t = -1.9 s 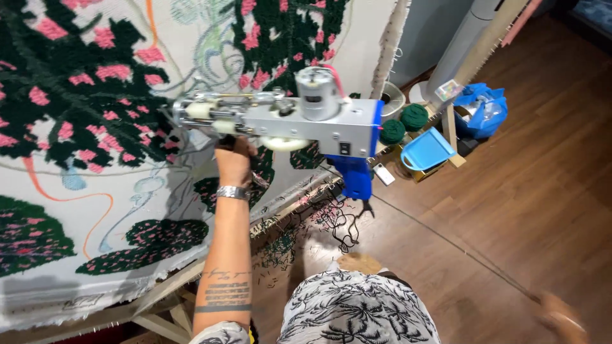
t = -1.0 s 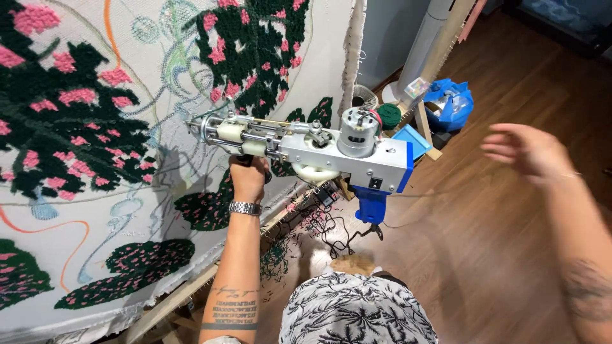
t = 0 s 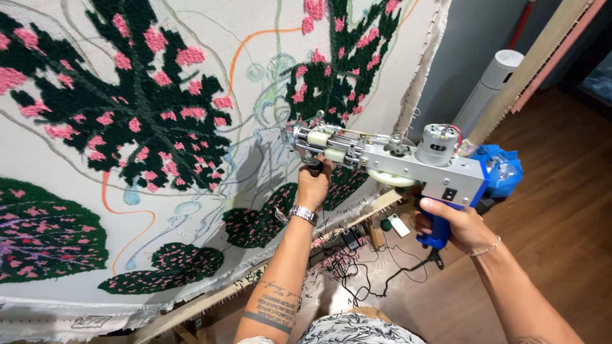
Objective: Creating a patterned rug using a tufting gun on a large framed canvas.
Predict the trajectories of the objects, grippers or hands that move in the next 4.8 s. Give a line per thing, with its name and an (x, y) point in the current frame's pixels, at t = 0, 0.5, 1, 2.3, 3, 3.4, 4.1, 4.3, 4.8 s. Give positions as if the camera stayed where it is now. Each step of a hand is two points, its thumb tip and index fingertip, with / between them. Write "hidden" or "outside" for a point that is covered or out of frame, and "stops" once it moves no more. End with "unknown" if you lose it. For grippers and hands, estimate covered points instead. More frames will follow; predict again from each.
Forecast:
silver and blue tufting gun: (397, 164) (418, 168) (412, 164) (456, 174) (453, 176) (447, 173) (452, 174) stops
left hand: (330, 163)/(332, 159) (349, 152)/(347, 153) (345, 152)/(346, 150) (293, 105)/(289, 102) (296, 111)/(289, 107) (298, 108)/(289, 98) (293, 105)/(292, 96) (291, 102)/(289, 97) (295, 104)/(293, 96)
right hand: (425, 204)/(417, 200) (439, 219)/(428, 204) (433, 215)/(420, 199) (479, 240)/(460, 217) (477, 238)/(458, 219) (474, 237)/(453, 219) (477, 239)/(462, 218) stops

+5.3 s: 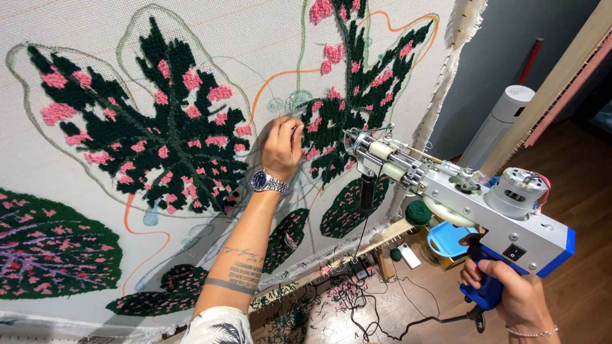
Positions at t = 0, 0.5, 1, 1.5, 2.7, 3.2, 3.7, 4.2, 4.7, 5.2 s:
silver and blue tufting gun: (459, 199) (457, 199) (454, 199) (455, 199) (428, 186) (421, 182) (404, 174) (373, 174) (370, 169) (415, 183)
left hand: (300, 126)/(297, 121) (303, 127)/(303, 120) (309, 132)/(300, 124) (292, 124)/(290, 121) (362, 187)/(356, 168) (362, 170)/(363, 169) (350, 159)/(349, 169) (335, 156)/(334, 159) (335, 146)/(333, 148) (355, 160)/(353, 167)
right hand: (484, 264)/(472, 249) (485, 263)/(474, 245) (480, 264)/(463, 245) (483, 264)/(471, 245) (456, 250)/(445, 235) (447, 242)/(439, 229) (426, 233)/(416, 218) (388, 231)/(387, 224) (383, 227)/(381, 220) (433, 241)/(425, 229)

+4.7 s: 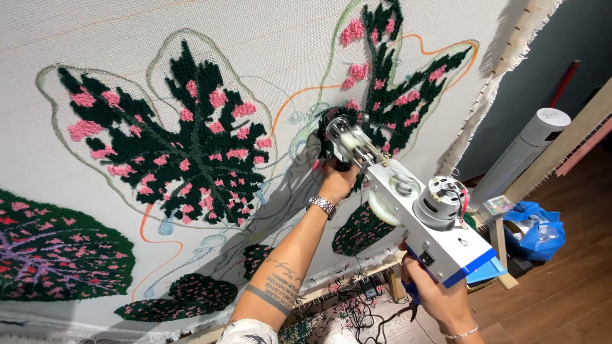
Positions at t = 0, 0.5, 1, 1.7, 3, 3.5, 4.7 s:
silver and blue tufting gun: (397, 193) (448, 216) (455, 221) (434, 210) (408, 206) (481, 225) (518, 228)
left hand: (359, 162)/(356, 164) (381, 182)/(379, 188) (389, 195)/(381, 196) (380, 190)/(373, 192) (362, 181)/(358, 187) (399, 188)/(396, 187) (343, 150)/(332, 145)
right hand: (409, 261)/(406, 253) (465, 286)/(455, 269) (473, 299)/(459, 276) (452, 280)/(445, 263) (421, 277)/(420, 269) (499, 303)/(472, 272) (531, 315)/(503, 278)

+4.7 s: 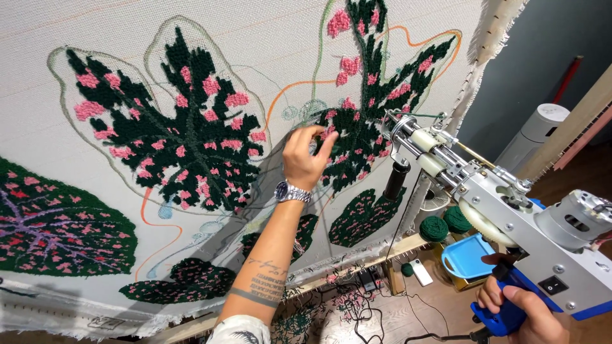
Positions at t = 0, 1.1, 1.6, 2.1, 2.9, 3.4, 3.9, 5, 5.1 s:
silver and blue tufting gun: (501, 210) (497, 213) (490, 210) (485, 213) (485, 211) (492, 214) (480, 212) (447, 220) (448, 221)
left hand: (332, 136)/(321, 131) (319, 126)/(317, 120) (348, 162)/(349, 156) (342, 188)/(340, 192) (325, 138)/(317, 133) (320, 140)/(316, 137) (343, 203)/(333, 206) (378, 204)/(373, 208) (378, 205)/(373, 210)
right hand: (511, 292)/(488, 260) (511, 295)/(494, 266) (504, 292)/(488, 262) (501, 296)/(483, 263) (506, 299)/(482, 267) (510, 299)/(490, 265) (498, 292)/(480, 263) (475, 295)/(462, 265) (477, 295)/(464, 265)

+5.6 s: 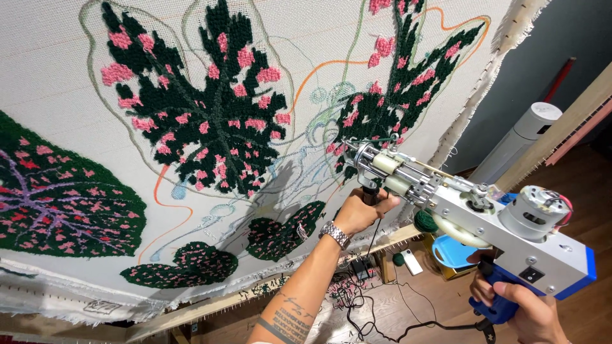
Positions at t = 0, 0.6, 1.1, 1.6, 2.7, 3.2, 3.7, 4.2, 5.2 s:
silver and blue tufting gun: (471, 215) (449, 203) (435, 199) (396, 190) (391, 188) (386, 179) (430, 186) (471, 200) (404, 178)
left hand: (398, 202)/(390, 205) (382, 189)/(381, 184) (374, 184)/(372, 187) (355, 170)/(353, 171) (349, 158)/(346, 170) (352, 147)/(346, 167) (373, 169)/(371, 169) (393, 173)/(393, 173) (363, 161)/(363, 168)
right hand: (499, 288)/(476, 259) (476, 276)/(461, 251) (459, 269)/(450, 253) (408, 255)/(410, 252) (396, 249)/(399, 243) (395, 241)/(396, 236) (446, 250)/(445, 238) (485, 269)/(467, 240) (416, 242)/(417, 238)

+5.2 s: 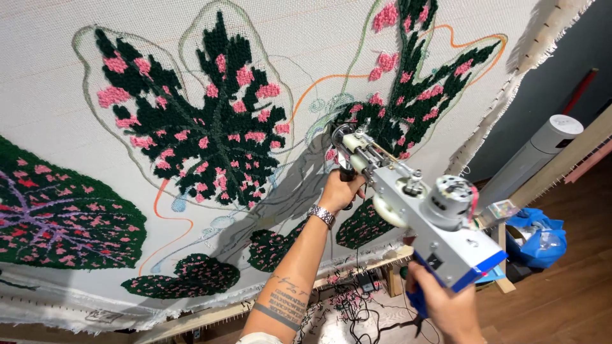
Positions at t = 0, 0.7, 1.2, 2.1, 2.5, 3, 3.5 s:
silver and blue tufting gun: (405, 197) (396, 194) (443, 204) (513, 223) (519, 222) (510, 224) (491, 219)
left hand: (365, 177)/(364, 184) (357, 168)/(354, 183) (380, 179)/(382, 181) (338, 145)/(329, 140) (326, 145)/(320, 146) (318, 159)/(315, 162) (333, 141)/(326, 113)
right hand: (414, 267)/(416, 262) (402, 261)/(401, 250) (457, 277)/(451, 248) (523, 310)/(503, 272) (528, 311)/(505, 271) (516, 310)/(494, 272) (503, 312)/(481, 278)

